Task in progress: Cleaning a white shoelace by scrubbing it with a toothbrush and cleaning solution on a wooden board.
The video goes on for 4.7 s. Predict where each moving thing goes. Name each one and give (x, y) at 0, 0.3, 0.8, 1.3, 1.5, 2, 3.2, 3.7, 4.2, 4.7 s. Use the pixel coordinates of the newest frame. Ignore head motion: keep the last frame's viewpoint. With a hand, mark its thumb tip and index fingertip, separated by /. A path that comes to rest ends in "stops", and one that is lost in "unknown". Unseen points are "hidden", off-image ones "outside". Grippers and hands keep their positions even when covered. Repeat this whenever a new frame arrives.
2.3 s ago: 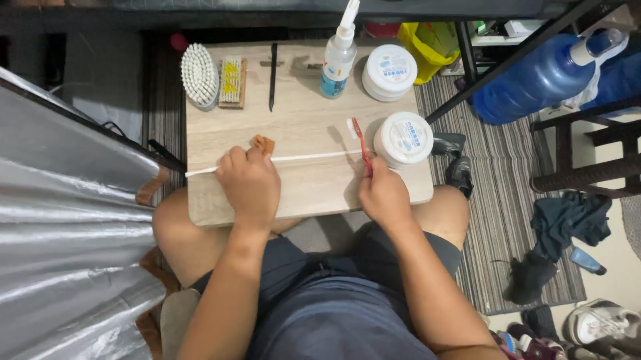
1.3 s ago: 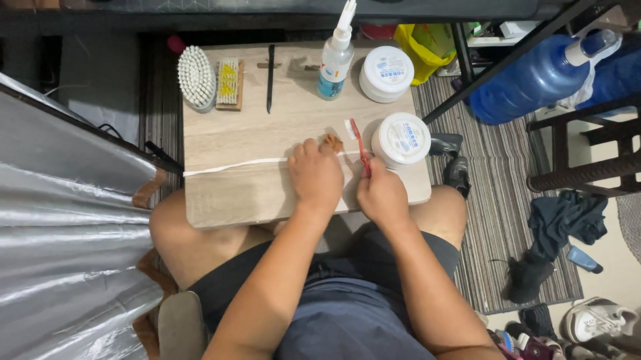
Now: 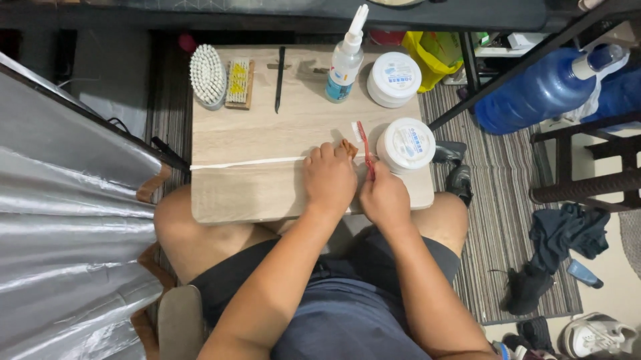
orange cloth: (347, 149) (333, 151) (291, 154) (257, 158) (286, 148) (339, 149) (339, 145) (347, 148) (281, 153) (252, 158)
white shoelace: (285, 159) (283, 160) (305, 158) (286, 160) (302, 156) (286, 160) (283, 158) (286, 160) (297, 159) (287, 161)
left hand: (349, 160)/(341, 157) (336, 161)/(326, 160) (296, 163)/(287, 164) (259, 167)/(251, 170) (291, 157)/(287, 155) (341, 158)/(331, 156) (341, 155)/(333, 154) (350, 156)/(340, 152) (286, 159)/(278, 160) (256, 165)/(248, 164)

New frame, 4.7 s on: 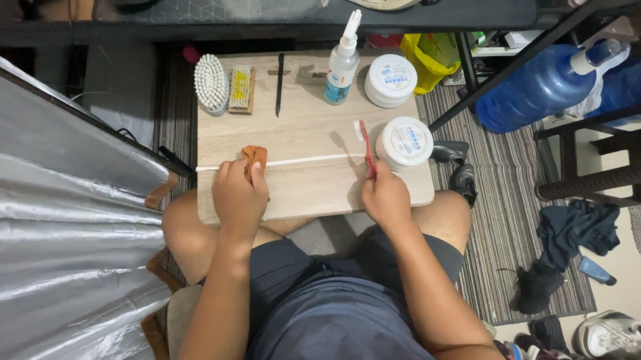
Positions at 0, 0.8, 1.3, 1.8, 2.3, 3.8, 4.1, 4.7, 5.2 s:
red toothbrush: (370, 155) (343, 184) (344, 184) (339, 185) (354, 181) (365, 158) (348, 143) (352, 148) (353, 148)
orange cloth: (254, 159) (307, 157) (304, 157) (304, 159) (305, 159) (303, 158) (302, 159) (305, 160) (308, 157)
white shoelace: (288, 161) (318, 161) (316, 160) (315, 163) (317, 163) (317, 165) (317, 166) (320, 165) (266, 171)
left hand: (259, 165)/(251, 165) (307, 166)/(303, 158) (305, 165)/(299, 158) (306, 168)/(299, 158) (306, 168)/(299, 159) (304, 166)/(298, 158) (305, 168)/(298, 159) (306, 172)/(297, 155) (319, 166)/(326, 165)
right hand: (370, 179)/(371, 176) (354, 201)/(344, 187) (352, 200)/(345, 188) (348, 199)/(341, 189) (362, 196)/(355, 185) (369, 178)/(369, 159) (354, 163)/(355, 150) (337, 174)/(343, 173) (336, 171)/(342, 172)

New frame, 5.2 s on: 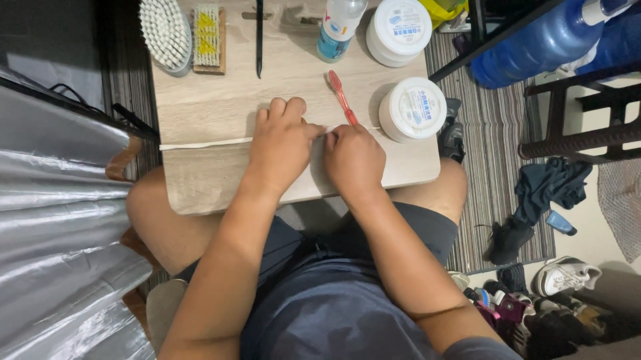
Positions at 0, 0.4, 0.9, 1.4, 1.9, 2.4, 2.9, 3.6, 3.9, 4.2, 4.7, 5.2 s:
red toothbrush: (349, 111) (352, 111) (352, 106) (354, 104) (356, 101) (357, 101) (356, 104) stops
orange cloth: (298, 124) (301, 122) (291, 173) (288, 171) (288, 171) (288, 171) (287, 174) (286, 128) (287, 128) (287, 126) (265, 134) (244, 140)
white shoelace: (246, 140) (248, 138) (256, 135) (255, 136) (253, 136) (253, 137) (248, 137) (300, 130) (297, 130) (299, 129) (298, 130) (229, 140)
left hand: (311, 135)/(320, 133) (318, 130)/(318, 133) (324, 128)/(327, 131) (317, 125)/(321, 132) (319, 125)/(321, 128) (318, 125)/(320, 129) (315, 128)/(318, 109) (284, 135)/(286, 118) (284, 136)/(286, 125) (284, 134)/(286, 119) (297, 136)/(302, 123) (305, 127)/(305, 128)
right hand: (330, 140)/(336, 141) (339, 136)/(345, 136) (338, 139)/(341, 136) (339, 140)/(339, 133) (336, 134)/(338, 131) (351, 135)/(354, 126) (353, 139)/(343, 127) (317, 140)/(314, 136) (305, 132)/(307, 133) (317, 128)/(318, 124) (308, 135)/(309, 132) (307, 127)/(315, 130)

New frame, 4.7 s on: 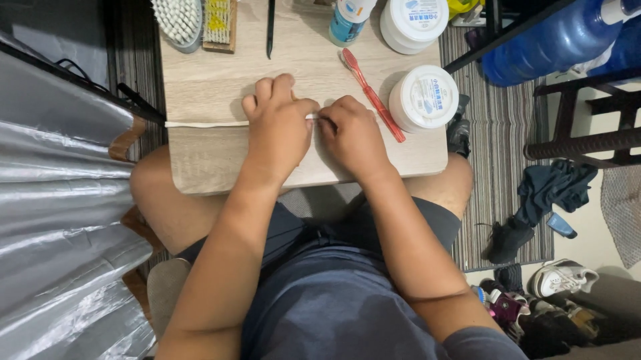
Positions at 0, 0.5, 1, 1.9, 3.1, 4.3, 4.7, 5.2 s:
red toothbrush: (373, 96) (373, 96) (373, 96) (352, 99) (356, 136) (365, 142) (361, 139) (350, 140)
orange cloth: (276, 119) (254, 125) (251, 127) (283, 110) (288, 107) stops
white shoelace: (311, 117) (240, 123) (237, 126) (302, 114) stops
left hand: (309, 123)/(315, 110) (317, 115)/(317, 116) (313, 114)/(315, 120) (286, 124)/(276, 104) (289, 119)/(283, 102) (288, 120)/(282, 110) stops
right hand: (321, 123)/(321, 120) (319, 115)/(327, 118) (403, 127)/(395, 137) (358, 133)/(372, 120) (356, 170)/(359, 139) (366, 173)/(366, 145) (364, 166)/(365, 146) (355, 173)/(354, 148)

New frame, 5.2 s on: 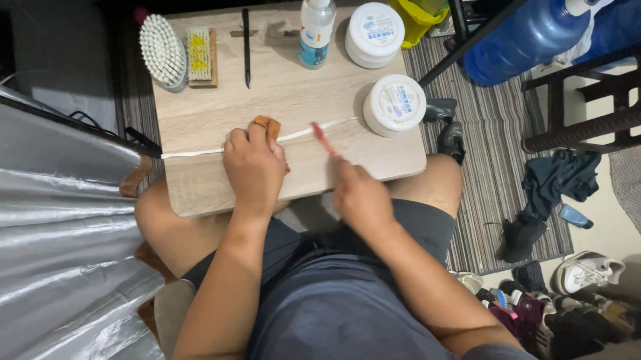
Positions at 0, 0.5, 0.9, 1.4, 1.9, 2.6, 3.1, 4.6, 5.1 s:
red toothbrush: (333, 153) (316, 157) (301, 166) (317, 153) (323, 149) (310, 162) (304, 163) (353, 104) (328, 100)
orange cloth: (268, 130) (266, 130) (266, 130) (268, 130) (268, 129) (266, 130) (266, 129) (328, 116) (321, 116)
white shoelace: (284, 138) (283, 138) (292, 136) (285, 138) (284, 138) (280, 140) (294, 134) (264, 145) (255, 147)
left hand: (274, 142)/(263, 133) (270, 142)/(262, 134) (273, 143)/(263, 137) (272, 143)/(263, 134) (270, 141)/(263, 136) (269, 144)/(263, 137) (271, 142)/(262, 135) (331, 133)/(333, 117) (323, 126)/(322, 118)
right hand: (341, 183)/(336, 159) (328, 185)/(322, 162) (314, 195)/(305, 169) (327, 181)/(322, 159) (332, 177)/(329, 156) (323, 189)/(316, 166) (315, 191)/(308, 166) (342, 140)/(350, 111) (341, 129)/(340, 108)

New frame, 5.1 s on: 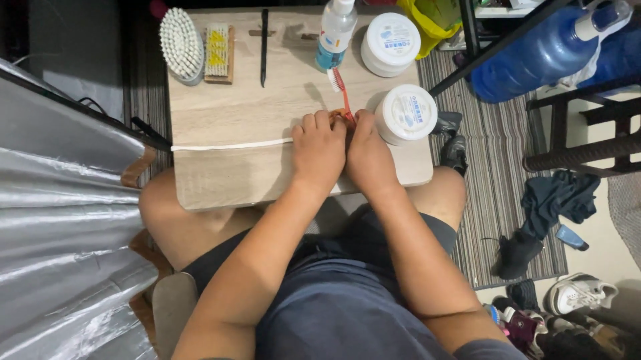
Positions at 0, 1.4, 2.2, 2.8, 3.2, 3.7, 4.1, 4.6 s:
red toothbrush: (347, 103) (351, 99) (348, 104) (347, 104) (349, 100) (350, 102) (349, 104) (325, 127)
orange cloth: (339, 118) (338, 109) (262, 138) (193, 146) (333, 114) (329, 118) (272, 131) (248, 139)
white shoelace: (270, 143) (270, 145) (285, 140) (267, 143) (269, 141) (269, 142) (291, 134) (270, 143)
left hand: (340, 128)/(340, 120) (342, 120)/(342, 109) (268, 152)/(265, 136) (198, 156)/(192, 148) (339, 128)/(337, 112) (329, 127)/(330, 116) (279, 143)/(273, 126) (254, 150)/(249, 136)
right hand: (357, 132)/(358, 111) (357, 125)/(355, 106) (358, 130)/(356, 109) (358, 128)/(357, 108) (360, 128)/(357, 103) (362, 127)/(360, 104) (359, 127)/(357, 109) (343, 159)/(335, 131)

